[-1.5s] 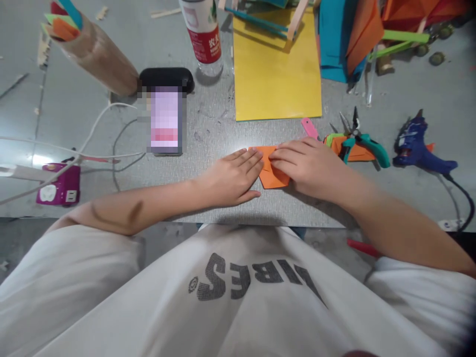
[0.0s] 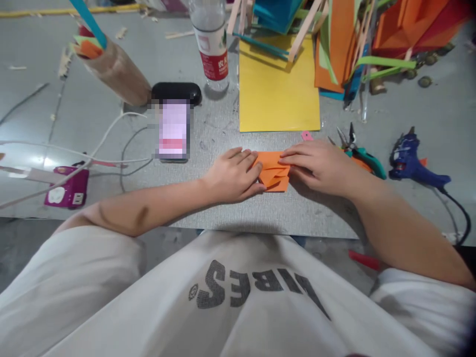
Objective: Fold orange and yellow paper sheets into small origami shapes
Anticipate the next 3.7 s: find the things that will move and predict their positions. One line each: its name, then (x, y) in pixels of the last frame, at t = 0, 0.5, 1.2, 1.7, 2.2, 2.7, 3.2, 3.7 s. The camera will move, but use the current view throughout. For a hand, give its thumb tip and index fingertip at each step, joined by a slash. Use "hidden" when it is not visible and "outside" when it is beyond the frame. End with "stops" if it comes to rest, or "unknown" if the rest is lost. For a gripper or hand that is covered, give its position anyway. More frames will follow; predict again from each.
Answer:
folded orange paper: (274, 171) (271, 162) stops
left hand: (264, 186)/(260, 164) (260, 176)/(256, 172) (266, 189)/(259, 169) (256, 163)/(254, 169) (256, 162)/(250, 164) (254, 161)/(248, 164) (253, 161)/(248, 164) (250, 162)/(259, 144)
right hand: (288, 166)/(276, 165) (283, 171)/(279, 168) (278, 168)/(273, 173) (274, 167)/(276, 173) (277, 160)/(286, 170) (275, 159)/(286, 170) (276, 172)/(273, 179) (275, 171)/(273, 167)

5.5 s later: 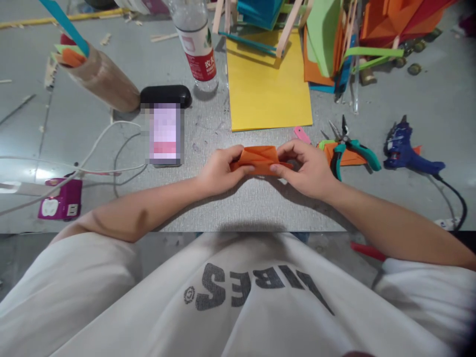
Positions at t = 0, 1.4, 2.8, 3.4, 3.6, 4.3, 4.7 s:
folded orange paper: (260, 161) (264, 163) (263, 171) (257, 159) stops
left hand: (253, 168)/(250, 168) (257, 165)/(250, 141) (264, 173)/(261, 178) (256, 157)/(259, 166) (256, 158)/(257, 169) (260, 161)/(262, 173) (256, 157)/(263, 174)
right hand: (265, 167)/(274, 164) (281, 168)/(276, 154) (258, 175)/(264, 173) (255, 188)/(255, 170) (249, 198)/(252, 172) (251, 197)/(247, 162) (255, 195)/(253, 165)

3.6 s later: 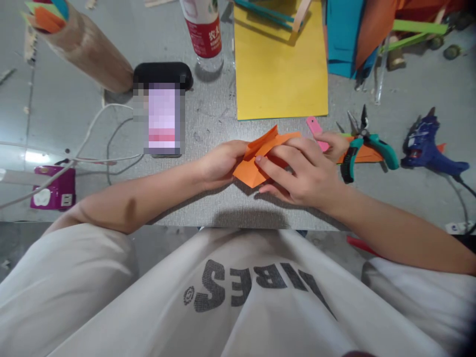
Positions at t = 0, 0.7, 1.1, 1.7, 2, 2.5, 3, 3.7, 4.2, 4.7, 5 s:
folded orange paper: (263, 155) (264, 148) (266, 152) (270, 158) (273, 157) (275, 159) (278, 172) (272, 176) (278, 158) stops
left hand: (263, 151)/(264, 163) (270, 155)/(269, 169) (266, 151)/(271, 169) (274, 150)/(263, 176) (278, 160)/(262, 177) (281, 164)/(257, 177) (271, 174)/(271, 171) (267, 176)/(259, 180) (267, 155)/(261, 156) (267, 183)/(265, 161) (267, 185)/(260, 160)
right hand: (253, 194)/(258, 166) (255, 193)/(252, 155) (260, 191)/(259, 158) (256, 198)/(260, 165) (259, 199)/(268, 165) (296, 182)/(297, 134) (282, 170)/(282, 174) (276, 178)/(277, 179) (283, 157)/(290, 131) (286, 165)/(312, 136) (278, 166)/(314, 138)

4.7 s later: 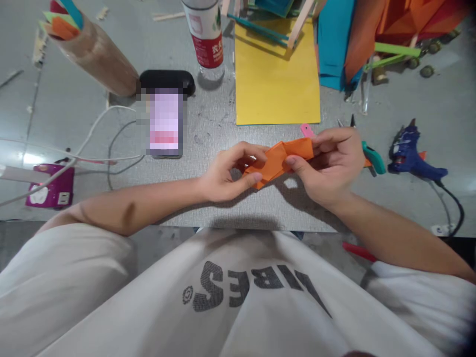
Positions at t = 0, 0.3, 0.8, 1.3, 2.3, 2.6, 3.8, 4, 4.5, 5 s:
folded orange paper: (277, 161) (276, 162) (278, 162) (267, 167) (264, 167) (263, 166) (267, 167) (264, 165) (266, 166) (261, 154)
right hand: (281, 167)/(305, 140) (275, 168)/(307, 142) (280, 166)/(307, 145) (274, 179)/(285, 157) (278, 173)/(266, 170) (273, 175)/(269, 171) (269, 169)/(269, 170) (275, 164)/(278, 166) (283, 160)/(284, 165) (279, 166)/(284, 153)

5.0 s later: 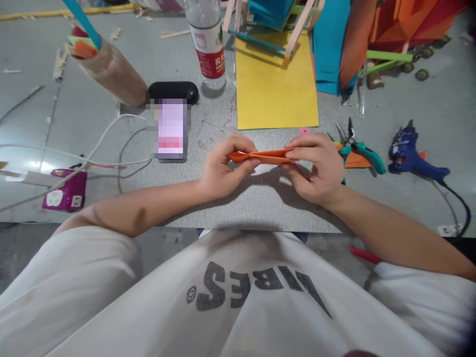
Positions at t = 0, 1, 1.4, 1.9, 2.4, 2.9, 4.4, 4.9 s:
folded orange paper: (262, 157) (268, 175) (270, 178) (269, 177) (268, 176) (267, 177) (274, 170) (278, 172)
left hand: (262, 164)/(253, 158) (251, 176)/(260, 160) (262, 183)/(259, 171) (264, 170)/(261, 169) (263, 166)/(256, 150) (264, 162)/(251, 158) (265, 171)/(265, 171) (275, 169)/(266, 170)
right hand: (280, 167)/(284, 155) (269, 181)/(263, 173) (264, 186)/(264, 172) (266, 184)/(267, 167) (272, 175)/(263, 167) (276, 175)/(264, 167) (278, 174)/(275, 176) (276, 182)/(277, 179)

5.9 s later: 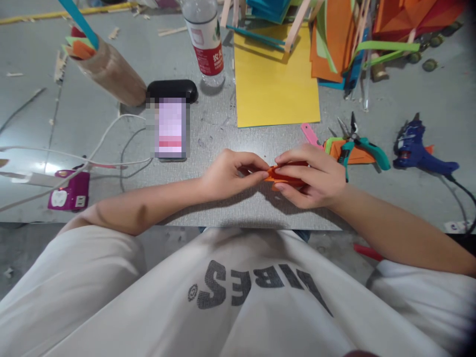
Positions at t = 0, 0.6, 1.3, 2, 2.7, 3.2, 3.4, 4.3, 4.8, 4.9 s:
folded orange paper: (277, 176) (276, 178) (279, 169) (279, 169) (275, 159) (271, 149) (272, 151) (269, 151) stops
left hand: (268, 176)/(270, 177) (271, 187)/(265, 186) (270, 175)/(275, 174) (264, 172)/(268, 173) (257, 150)/(253, 157) (263, 150)/(251, 160) (262, 148)/(255, 148) (262, 164)/(254, 162) (261, 153)/(248, 158) (263, 152)/(247, 159)
right hand: (273, 189)/(271, 177) (272, 189)/(273, 188) (276, 170)/(275, 169) (276, 172)/(275, 168) (284, 155)/(283, 163) (275, 156)/(281, 154) (274, 153)/(281, 156) (280, 146)/(294, 160) (292, 142)/(314, 145) (307, 130)/(331, 130)

